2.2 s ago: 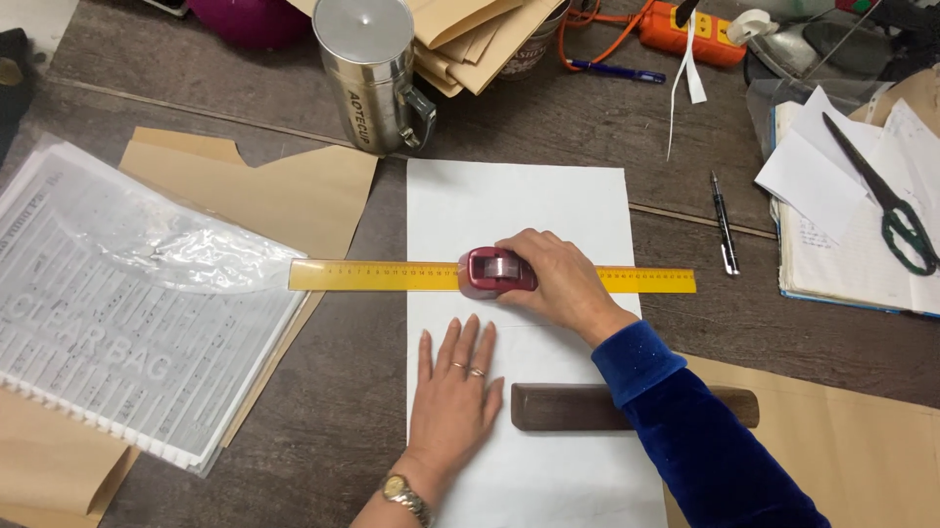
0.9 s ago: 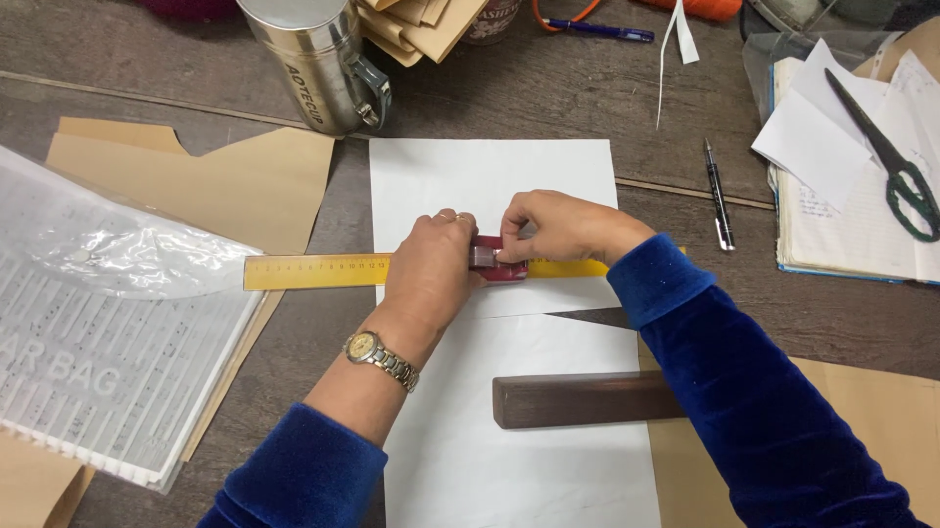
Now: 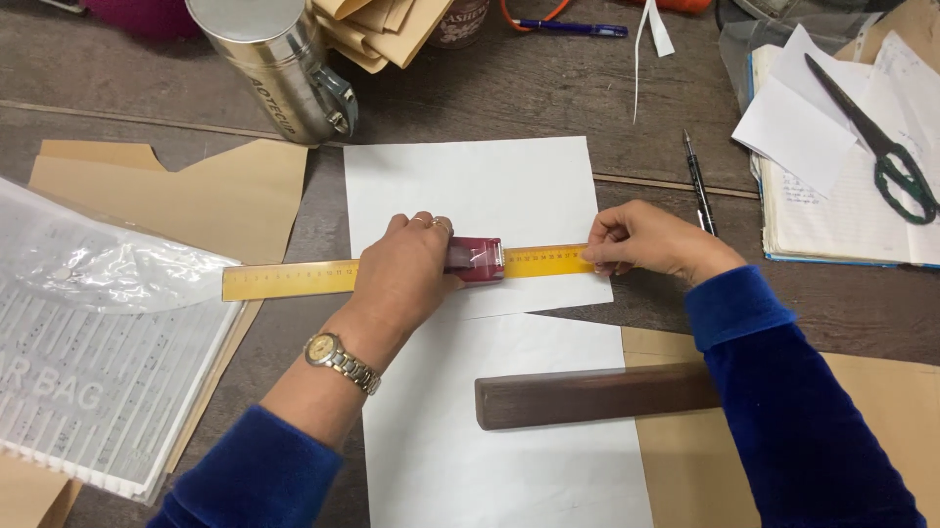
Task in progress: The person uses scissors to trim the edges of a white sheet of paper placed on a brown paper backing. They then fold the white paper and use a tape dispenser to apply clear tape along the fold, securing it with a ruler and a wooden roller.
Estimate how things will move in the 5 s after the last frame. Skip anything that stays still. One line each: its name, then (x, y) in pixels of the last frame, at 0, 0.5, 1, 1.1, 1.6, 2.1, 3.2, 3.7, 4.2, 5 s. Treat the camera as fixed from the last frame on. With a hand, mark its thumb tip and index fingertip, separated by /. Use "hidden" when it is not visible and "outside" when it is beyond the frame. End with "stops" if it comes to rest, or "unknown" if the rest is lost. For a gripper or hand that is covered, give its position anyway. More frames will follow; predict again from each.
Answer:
long strip of clear tape: (546, 258) (547, 254) (560, 255) (562, 254) (562, 254) (563, 253) (436, 397) (427, 355) (426, 329) (422, 329)
left hand: (451, 287)/(445, 240) (508, 251)/(505, 236) (519, 226)/(517, 227) (522, 234)/(519, 233) (519, 247)/(522, 239) (518, 236)/(520, 230) (386, 414)/(382, 411) (371, 371)/(368, 362) (355, 332)/(355, 311) (354, 340)/(351, 317)
right hand: (585, 261)/(590, 259) (579, 259)/(582, 253) (581, 257)/(582, 252) (579, 257)/(581, 252) (577, 257)/(578, 250) (580, 254)/(579, 245) (490, 382)/(488, 385) (481, 350)/(482, 336) (480, 330)/(496, 304) (479, 323)/(499, 309)

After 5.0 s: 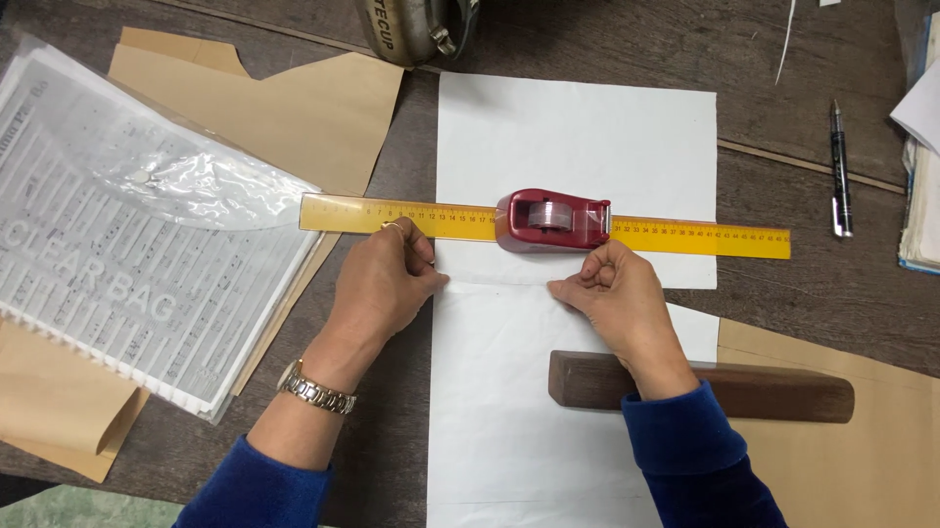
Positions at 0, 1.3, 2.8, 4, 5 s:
left hand: (430, 286)/(428, 261) (438, 288)/(433, 265) (422, 324)/(451, 277) (516, 346)/(551, 300) (558, 257)/(561, 201)
right hand: (556, 287)/(580, 275) (555, 288)/(582, 278) (552, 283)/(584, 284) (690, 236)/(686, 243) (572, 219)/(585, 218)

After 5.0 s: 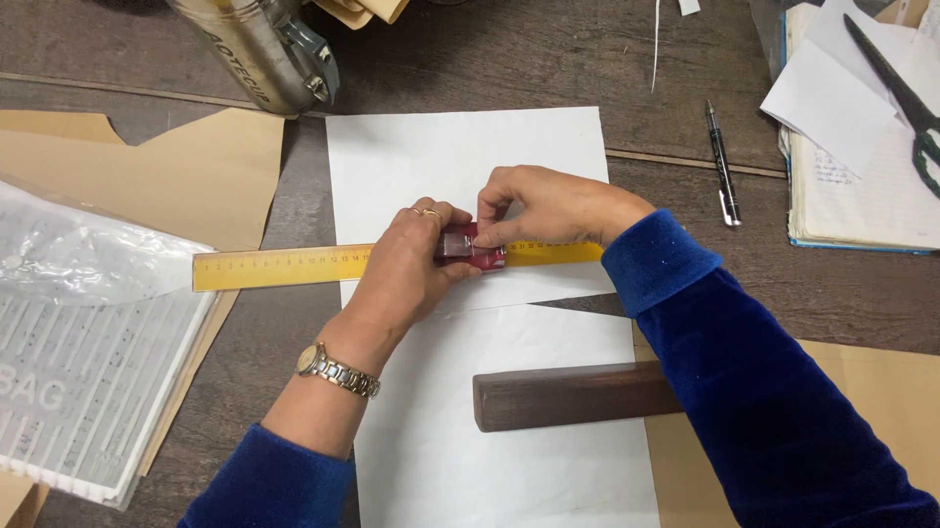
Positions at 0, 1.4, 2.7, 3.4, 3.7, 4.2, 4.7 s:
short strip of clear tape: hidden (520, 311) (502, 306) stops
left hand: (471, 280)/(467, 225) (509, 316)/(497, 317) (476, 311)/(474, 317) (475, 311)/(471, 318) (478, 312)/(472, 318) (478, 313)/(471, 319) (481, 311)/(459, 312)
right hand: (474, 243)/(488, 240) (538, 311)/(539, 311) (531, 306)/(537, 283) (526, 310)/(537, 295) (527, 309)/(537, 295) (526, 309)/(538, 298) (527, 310)/(545, 302)

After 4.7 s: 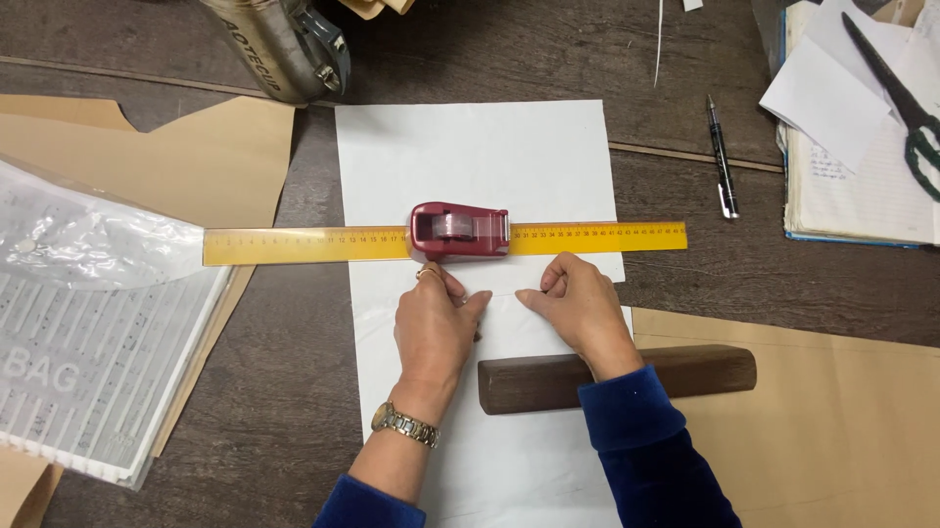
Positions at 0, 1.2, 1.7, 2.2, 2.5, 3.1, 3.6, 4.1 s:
red tape dispenser: (458, 232) (458, 232) (458, 232) (458, 232) (458, 225) (625, 101) (638, 69) (638, 79)
left hand: (481, 298)/(459, 299) (452, 321)/(467, 285) (392, 370)/(408, 317) (418, 378)/(420, 342) (418, 384)/(423, 340) (415, 387)/(421, 340) stops
right hand: (527, 298)/(544, 289) (520, 294)/(549, 287) (523, 296)/(546, 294) (491, 273)/(504, 194) (459, 264)/(458, 205) (611, 139)/(652, 88) (636, 97)/(670, 45) (720, 152)/(718, 136)

